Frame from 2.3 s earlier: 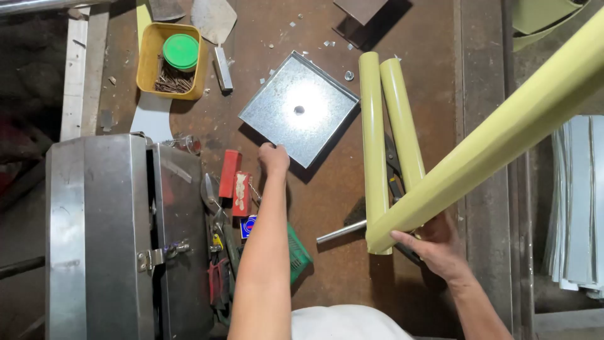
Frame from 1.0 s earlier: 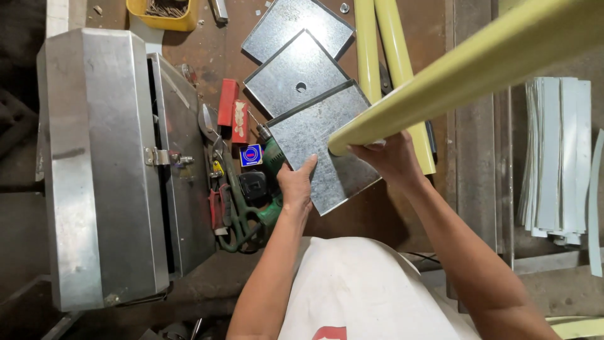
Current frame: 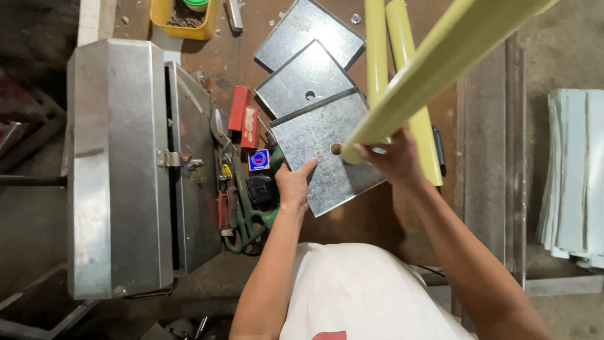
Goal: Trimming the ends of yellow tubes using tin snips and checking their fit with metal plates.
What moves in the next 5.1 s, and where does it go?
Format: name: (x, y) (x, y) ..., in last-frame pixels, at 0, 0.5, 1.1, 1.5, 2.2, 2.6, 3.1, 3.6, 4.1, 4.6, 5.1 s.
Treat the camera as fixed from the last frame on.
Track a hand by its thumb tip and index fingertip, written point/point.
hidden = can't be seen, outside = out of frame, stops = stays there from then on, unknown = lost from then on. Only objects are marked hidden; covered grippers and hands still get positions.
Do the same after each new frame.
yellow tube: (434, 66) (400, 66) (347, 76) (292, 112) (206, 162) (182, 151) (170, 130) (170, 127) (156, 142) (140, 171) (135, 194)
square metal plate with hole: (332, 150) (307, 95) (318, 88) (318, 88) (314, 88) (317, 57) (318, 78) (300, 5) (295, 19) (302, 47) (302, 47)
square metal plate with hole: (310, 90) (310, 90) (310, 90) (310, 90) (310, 90) (310, 90) (310, 90) (298, 33) (305, 78) (328, 69) (328, 69)
green electric drill: (277, 165) (277, 165) (277, 165) (277, 165) (277, 165) (277, 165) (277, 165) (277, 165) (277, 165) (286, 171) (302, 184)
left hand: (315, 159)/(307, 149) (293, 109)/(284, 107) (353, 149)/(338, 142) (321, 161)/(314, 161) (251, 251)/(238, 239) (237, 239)/(221, 228) (226, 207)/(212, 199) (231, 205)/(212, 193) (210, 209)/(192, 202) (196, 237)/(174, 225) (184, 268)/(163, 252)
right hand: (358, 148)/(377, 112) (396, 152)/(417, 125) (369, 147)/(382, 121) (397, 159)/(401, 145) (329, 121)/(334, 130) (329, 94)/(332, 98) (329, 120)/(333, 122) outside/(346, 2) (321, 46)/(326, 52) (288, 179)/(301, 145) (301, 189)/(312, 160)

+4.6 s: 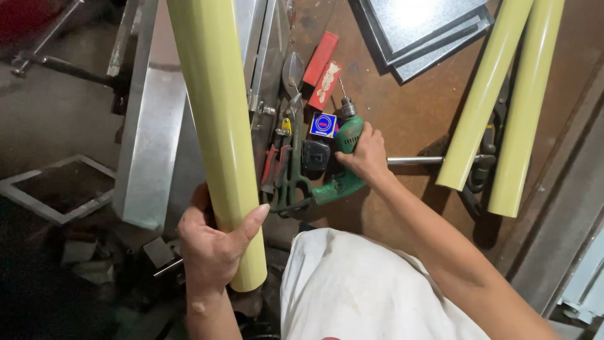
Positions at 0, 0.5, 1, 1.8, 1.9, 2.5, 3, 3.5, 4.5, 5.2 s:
yellow tube: (217, 113) (203, 138) (245, 121) (264, 129) (264, 135) (398, 99) (441, 110) (456, 113) (460, 102) (461, 100)
green electric drill: (349, 151) (362, 170) (369, 175) stops
small gray sheet metal piece: hidden hidden hidden hidden hidden (429, 167) (487, 193) (493, 206) (489, 222) (484, 215)
left hand: (262, 209)/(237, 185) (239, 236)/(216, 209) (245, 240)/(227, 203) (278, 253)/(257, 221) (283, 258)/(262, 226) (399, 191)/(387, 180) (452, 159)/(435, 157) (469, 159)/(454, 160) (463, 146)/(474, 168) (485, 154)/(466, 156)
right hand: (339, 156)/(366, 124) (352, 173)/(376, 146) (303, 168)/(304, 141) (288, 164)/(290, 147) (290, 159)/(293, 149) (444, 178)/(433, 171) (499, 209)/(490, 201) (503, 222)/(505, 204) (507, 238)/(506, 232) (495, 221)/(495, 215)

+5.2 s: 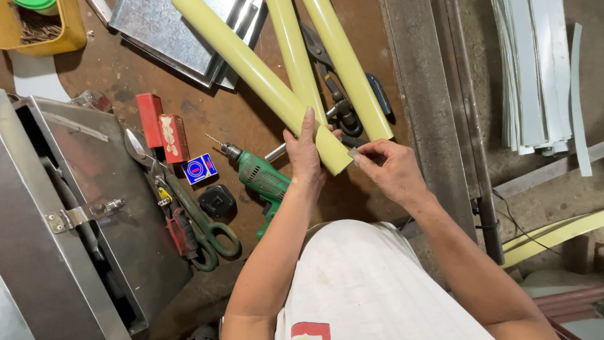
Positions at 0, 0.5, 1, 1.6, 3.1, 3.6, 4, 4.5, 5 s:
yellow tube: (258, 78) (265, 73) (275, 71) (316, 18) (201, 69) (100, 144) (21, 220) (31, 226) (140, 148)
red and black handled tin snips: (176, 222) (176, 222) (176, 222) (176, 222) (176, 222) (176, 222) (176, 222) (205, 211) (246, 197)
small gray sheet metal piece: (354, 154) (360, 143) (369, 143) (352, 111) (347, 175) (339, 178) stops
left hand: (308, 109)/(309, 115) (320, 105)/(320, 108) (332, 100)/(322, 106) (351, 144)/(323, 125) (243, 125)/(235, 128) (126, 192)/(123, 188) (59, 278)/(60, 263) (72, 295)/(79, 277) (186, 217)/(189, 198)
right hand: (357, 157)/(359, 150) (363, 148)/(366, 141) (371, 147)/(370, 146) (354, 110)/(347, 103) (343, 174)/(347, 171) (350, 124)/(366, 97) (327, 118)/(343, 99) (164, 229)/(184, 221) (241, 217)/(234, 207)

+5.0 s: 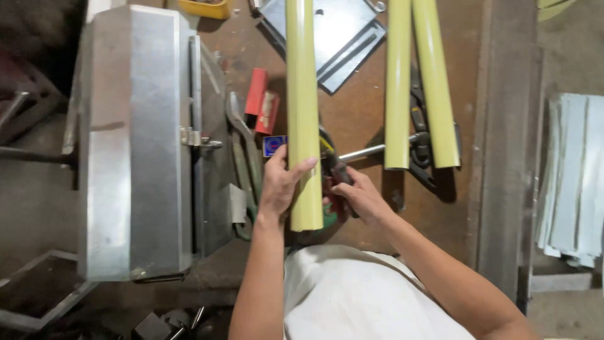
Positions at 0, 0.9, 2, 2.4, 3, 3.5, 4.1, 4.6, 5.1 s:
yellow tube: (302, 94) (446, 84) (496, 94) (494, 96) (492, 97) (495, 99) (500, 99) (505, 97) (509, 100)
red and black handled tin snips: (335, 175) (438, 195) (430, 203) stops
left hand: (313, 160)/(309, 151) (419, 125)/(423, 108) (439, 117)/(449, 109) (441, 118)/(446, 107) (443, 122)/(446, 108) (439, 133)/(441, 113) (440, 139)/(448, 115) (435, 121)/(442, 138) (440, 122)/(443, 129)
right hand: (333, 187)/(327, 178) (454, 232)/(441, 211) (448, 228)/(435, 212) (449, 229)/(445, 230) stops

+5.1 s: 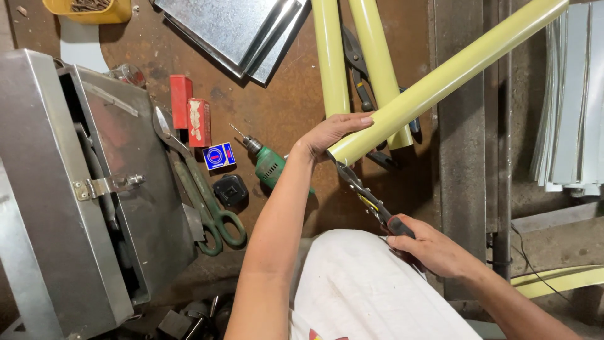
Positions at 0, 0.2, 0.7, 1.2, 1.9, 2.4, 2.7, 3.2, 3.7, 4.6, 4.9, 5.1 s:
yellow tube: (448, 79) (447, 76) (446, 74) (458, 72) (444, 72) (446, 74) (439, 65) (436, 62) (414, 67) (280, 68) (288, 72) (290, 72)
red and black handled tin snips: (374, 205) (376, 203) (374, 198) (380, 197) (386, 185) (385, 186) (377, 180) (366, 180) (373, 200) (362, 233) stops
left hand: (369, 119)/(381, 119) (372, 118)/(383, 116) (375, 121)/(382, 112) (365, 111)/(381, 104) (360, 103)/(373, 98) (360, 107)/(368, 101) (351, 100)/(359, 92) (349, 101)/(355, 89) (344, 105)/(355, 113) (290, 144)/(298, 132) (300, 152)/(304, 141) (299, 151)/(303, 139)
right hand: (388, 239)/(388, 235) (389, 238)/(390, 239) (388, 236)/(388, 235) (382, 226)/(380, 222) (371, 220)/(372, 217) (371, 219)/(370, 214) (362, 210)/(364, 211) (361, 210)/(364, 211) (370, 223)/(379, 189) (357, 183)/(363, 177) (351, 181)/(365, 170) (361, 184)/(367, 176)

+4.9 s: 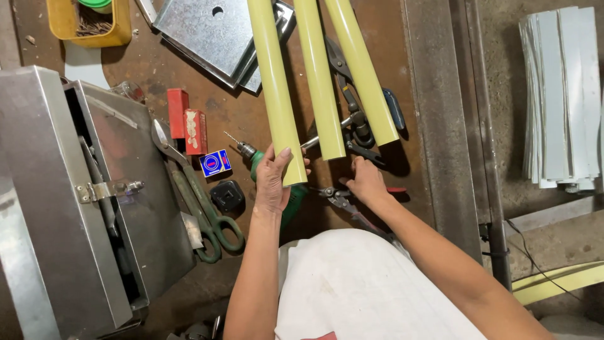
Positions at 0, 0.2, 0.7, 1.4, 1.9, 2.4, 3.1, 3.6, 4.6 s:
yellow tube: (274, 77) (275, 78) (277, 80) (277, 80) (288, 86) (289, 95) (292, 99) (291, 99) (285, 100)
small gray sheet metal piece: (345, 181) (345, 181) (345, 181) (343, 191) (342, 198) (325, 201) stops
left hand: (288, 149)/(293, 140) (288, 148)/(291, 138) (291, 145)/(300, 139) (280, 144)/(298, 139) (286, 143)/(316, 148) (284, 149)/(316, 153) (299, 147)/(319, 152) (297, 148)/(319, 155) (287, 146)/(313, 156)
right hand: (343, 182)/(356, 171) (354, 185)/(359, 178) (351, 188)/(353, 184) (343, 197)/(352, 189) (342, 186)/(342, 184) (324, 190)/(326, 189) stops

